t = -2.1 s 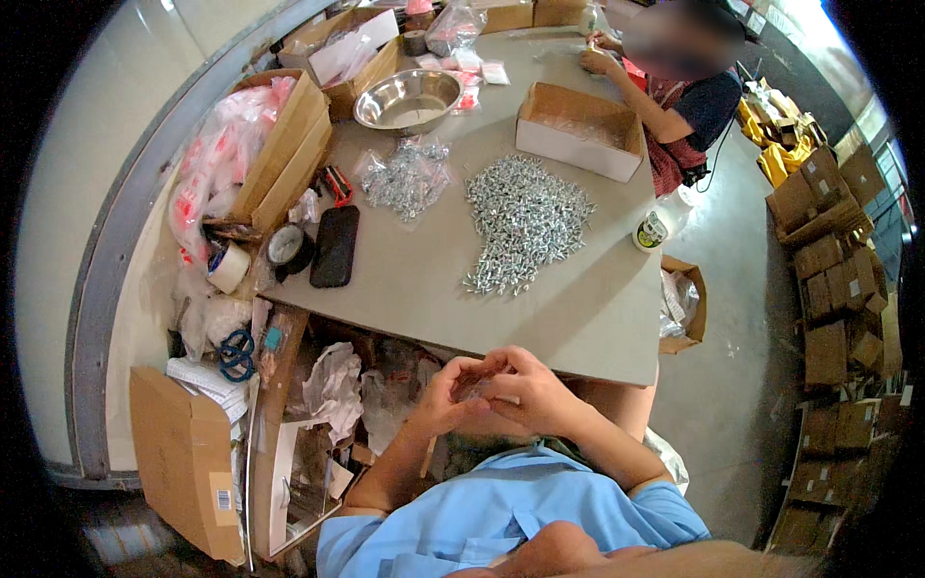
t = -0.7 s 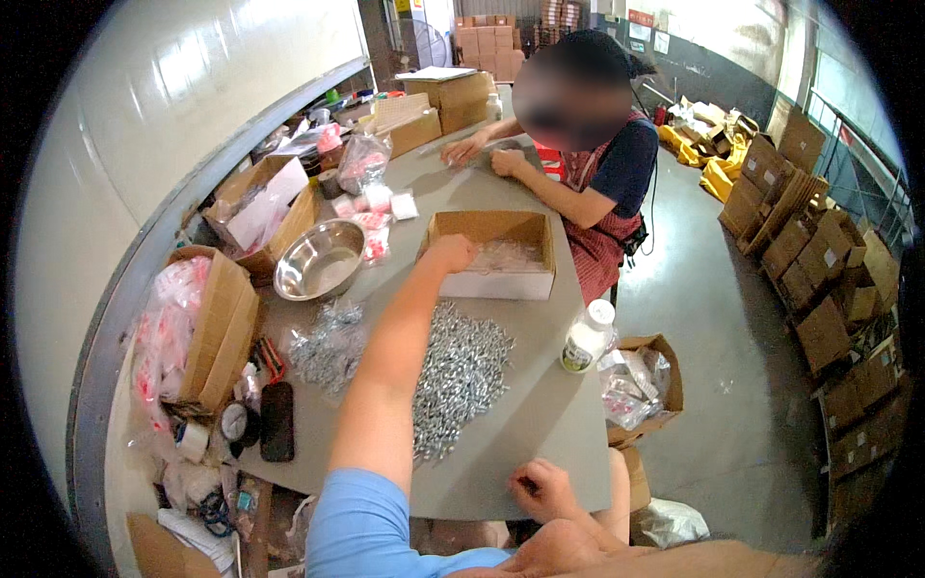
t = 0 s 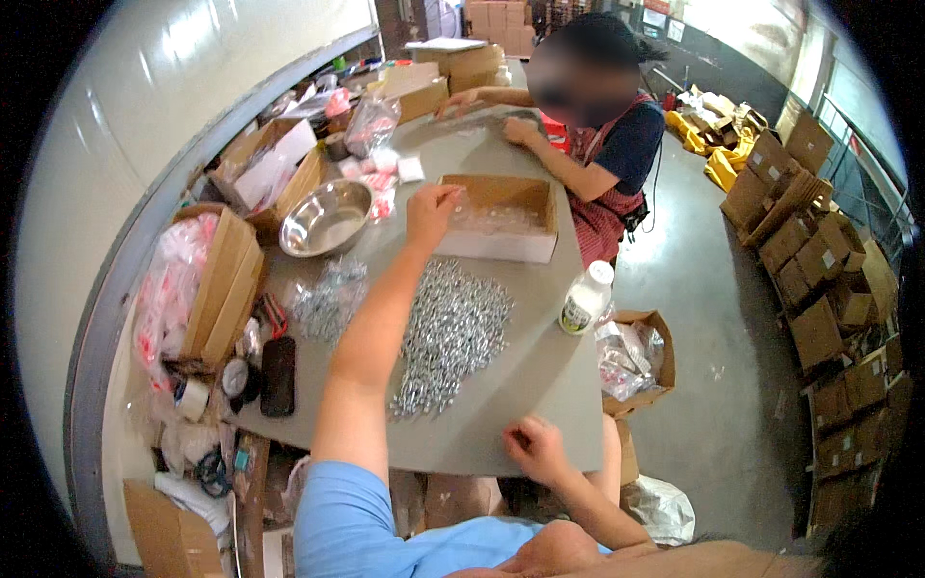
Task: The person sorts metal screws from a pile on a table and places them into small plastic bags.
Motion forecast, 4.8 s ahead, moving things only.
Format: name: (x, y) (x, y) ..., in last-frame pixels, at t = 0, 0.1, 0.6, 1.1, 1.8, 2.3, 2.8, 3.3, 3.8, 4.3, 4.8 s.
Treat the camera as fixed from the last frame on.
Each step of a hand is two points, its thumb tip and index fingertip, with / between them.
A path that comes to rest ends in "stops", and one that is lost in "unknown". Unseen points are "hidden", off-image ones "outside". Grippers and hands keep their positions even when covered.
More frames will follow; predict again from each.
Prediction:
small clear plastic bag: (457, 204) (450, 226) (389, 495) (481, 507) (488, 495) (489, 493) (486, 496) stops
small bunch of metal screws: hidden hidden (451, 408) (468, 420) (495, 440) hidden hidden hidden hidden hidden hidden
left hand: (463, 199)/(457, 193) (454, 220)/(448, 217) (394, 485)/(395, 479) (496, 515)/(493, 503) (502, 494)/(493, 483) (500, 494)/(491, 484) stops
right hand: (511, 438)/(513, 433) (509, 435)/(510, 424) (462, 422)/(449, 397) (477, 433)/(472, 407) (491, 445)/(489, 435) (459, 410)/(460, 401) (476, 392)/(476, 388) (469, 409)/(466, 401) (476, 459)/(475, 450) (448, 419)/(450, 411) (475, 406)/(474, 393)

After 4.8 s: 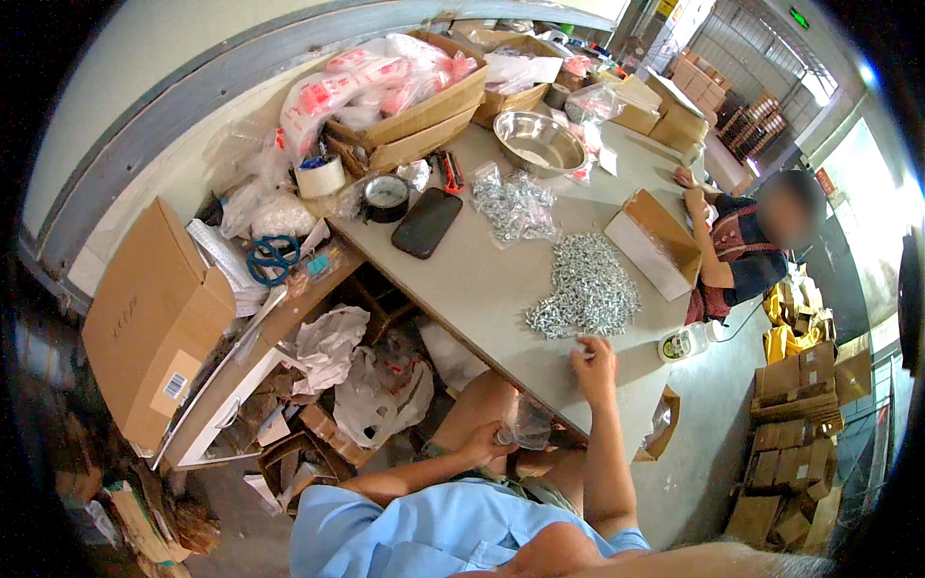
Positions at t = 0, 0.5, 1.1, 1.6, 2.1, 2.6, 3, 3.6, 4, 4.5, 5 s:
small clear plastic bag: (503, 439) (501, 440) (500, 438) (501, 439) (500, 440) (496, 441) (501, 437) (502, 435) (502, 433) (478, 428) (512, 418)
left hand: (517, 446)/(513, 436) (515, 447)/(507, 440) (515, 447)/(508, 440) (517, 448)/(514, 437) (514, 447)/(508, 439) (510, 449)/(504, 440) (512, 446)/(508, 435) (524, 406)/(516, 398) (518, 436)/(511, 428) (486, 451)/(488, 430) (510, 415)/(511, 403)
right hand: (569, 358)/(573, 347) (561, 339)/(564, 330) (555, 364)/(558, 358) (557, 344)/(558, 329) (555, 337)/(559, 325) (557, 345)/(562, 341) (569, 347)/(573, 344) (541, 407)/(538, 386) (549, 398)/(549, 397) (502, 441)/(494, 428) (521, 422)/(525, 414)

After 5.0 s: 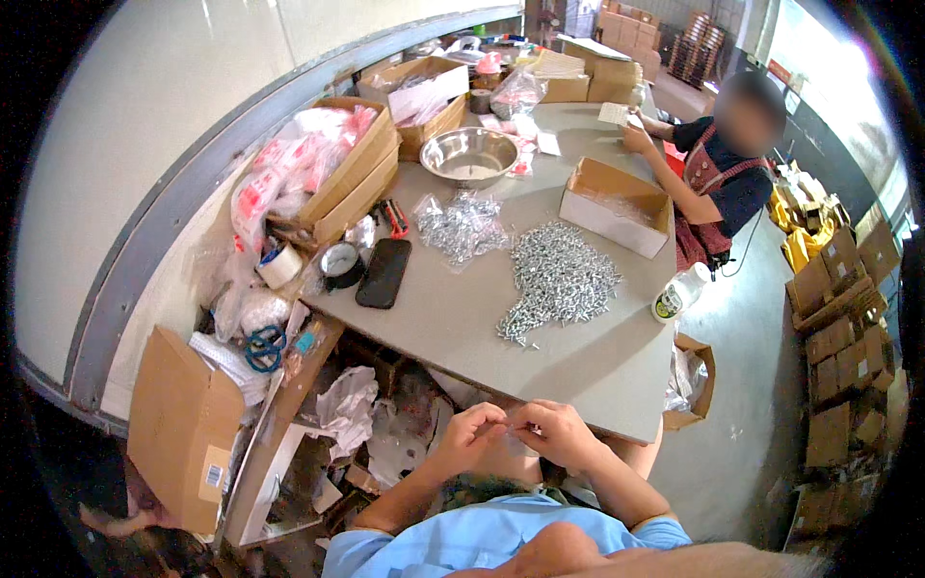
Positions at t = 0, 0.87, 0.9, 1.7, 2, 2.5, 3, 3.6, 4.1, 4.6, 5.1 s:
small clear plastic bag: (507, 432) (499, 216) (499, 216) hidden hidden hidden hidden hidden hidden hidden hidden
small clear plastic bag: hidden hidden hidden (625, 198) (593, 197) (458, 439) hidden hidden hidden hidden hidden
small bunch of metal screws: hidden hidden hidden hidden (583, 311) (547, 358) (542, 365) (535, 374) stops
left hand: (504, 429)/(504, 418) (517, 213)/(512, 209) (536, 211)/(532, 205) (625, 187)/(624, 185) (586, 199)/(586, 198) (464, 419)/(465, 422) (513, 454)/(510, 445) (547, 454)/(542, 442) (548, 454)/(538, 440) (552, 446)/(545, 435) (551, 441)/(543, 430)
right hand: (516, 434)/(518, 425) (593, 309)/(598, 311) (591, 311)/(596, 312) (592, 316)/(595, 316) (579, 332)/(577, 315) (569, 378)/(558, 356) (556, 371)/(553, 334) (571, 376)/(567, 348) (568, 384)/(568, 355) (561, 393)/(563, 364) (560, 391)/(564, 361)

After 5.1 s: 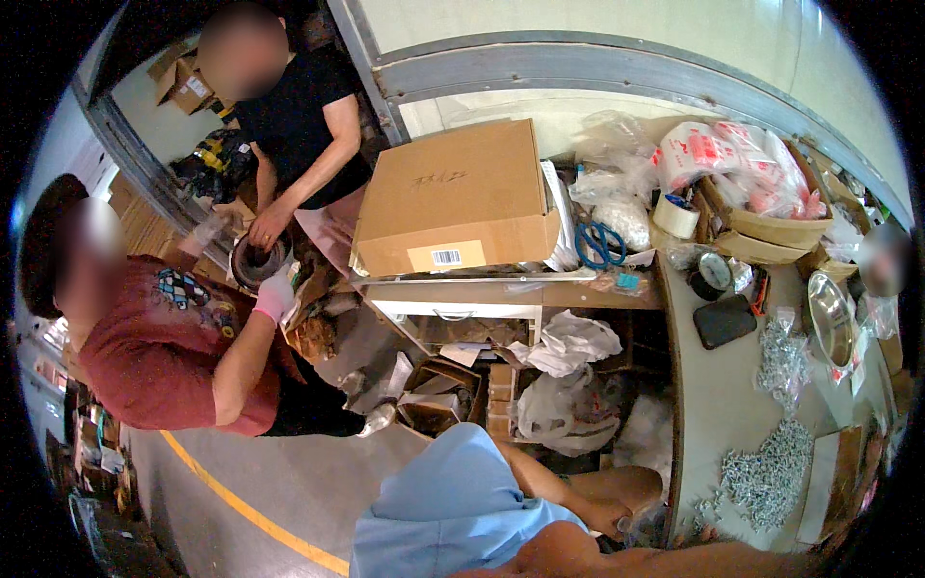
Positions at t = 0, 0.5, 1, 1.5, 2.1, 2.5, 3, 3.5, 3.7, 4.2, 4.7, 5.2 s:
small clear plastic bag: hidden hidden (601, 525) (600, 525) (599, 524) (598, 524) (598, 525) (602, 524) (600, 524) (599, 520) (598, 503) (611, 484)
small bunch of metal screws: (707, 510) (707, 510) (707, 510) (707, 510) (707, 510) (706, 505) (688, 525) hidden hidden hidden hidden hidden
left hand: (615, 539)/(621, 526) (605, 542)/(614, 533) (601, 540)/(603, 531) (600, 541)/(603, 531) (598, 540)/(603, 530) (598, 539)/(604, 531) (596, 539)/(603, 531) (602, 541)/(606, 530) (601, 541)/(606, 529) (602, 538)/(602, 530) (593, 517)/(598, 505) (604, 508)/(610, 494)
right hand: (681, 531)/(708, 521) (675, 541)/(698, 529) (681, 549)/(704, 534) (680, 542)/(691, 535) (675, 519)/(684, 517) (688, 516)/(701, 507) (671, 525)/(681, 518) (702, 503)/(715, 500) (703, 502)/(712, 500) (655, 531)/(662, 527) (644, 526)/(650, 522) (654, 521)/(663, 512)

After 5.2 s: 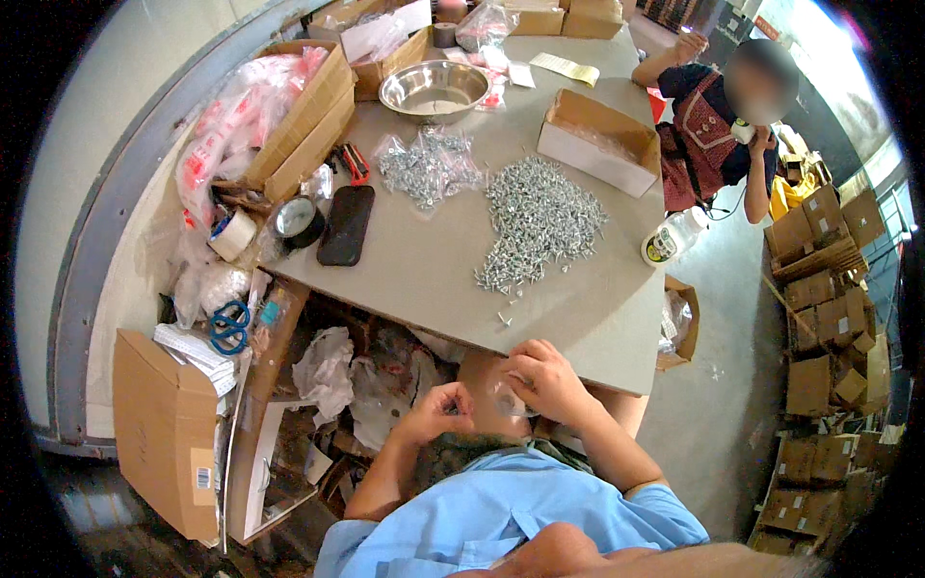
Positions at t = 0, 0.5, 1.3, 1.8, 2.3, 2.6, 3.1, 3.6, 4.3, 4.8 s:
small clear plastic bag: (452, 409) (453, 395) (504, 412) (500, 408) (487, 404) (487, 407) (461, 394) (482, 389) (496, 363) (494, 367)
left hand: (474, 424)/(465, 411) (440, 392)/(456, 382) (520, 423)/(511, 411) (526, 416)/(515, 404) (511, 413)/(502, 402) (510, 414)/(501, 403) (478, 413)/(477, 391) (486, 405)/(490, 374) (502, 369)/(498, 357) (504, 376)/(489, 343)
right hand: (512, 381)/(506, 370) (534, 338)/(536, 318) (512, 323)/(513, 309) (520, 362)/(523, 354) (517, 366)/(518, 360) (516, 369)/(517, 364) (497, 391)/(495, 383) (493, 404)/(490, 394) (528, 371)/(518, 361) (519, 377)/(511, 366)

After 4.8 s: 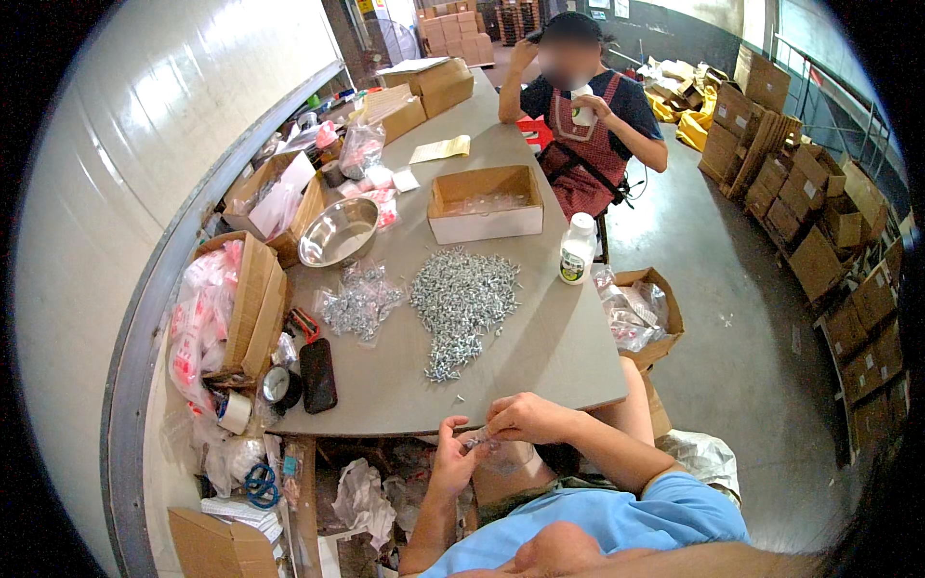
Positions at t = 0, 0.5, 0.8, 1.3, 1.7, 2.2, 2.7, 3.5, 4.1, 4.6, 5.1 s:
small clear plastic bag: (476, 439) (477, 435) (466, 437) (479, 445) (488, 455) (448, 436) hidden hidden hidden hidden hidden
left hand: (489, 443)/(466, 421) (486, 439)/(478, 421) (474, 435)/(471, 426) (471, 436)/(471, 433) (475, 446)/(475, 447) (425, 424)/(429, 427) (448, 230)/(445, 226) (468, 192)/(465, 187) unknown
right hand: (498, 438)/(487, 433) (495, 426)/(492, 421) (499, 370)/(499, 365) (486, 439)/(484, 431) (496, 447)/(492, 440) (496, 425)/(496, 418) (522, 371)/(524, 366) (514, 381)/(515, 374) (632, 413)/(653, 393) (631, 439)/(656, 410) (631, 417)/(647, 396)

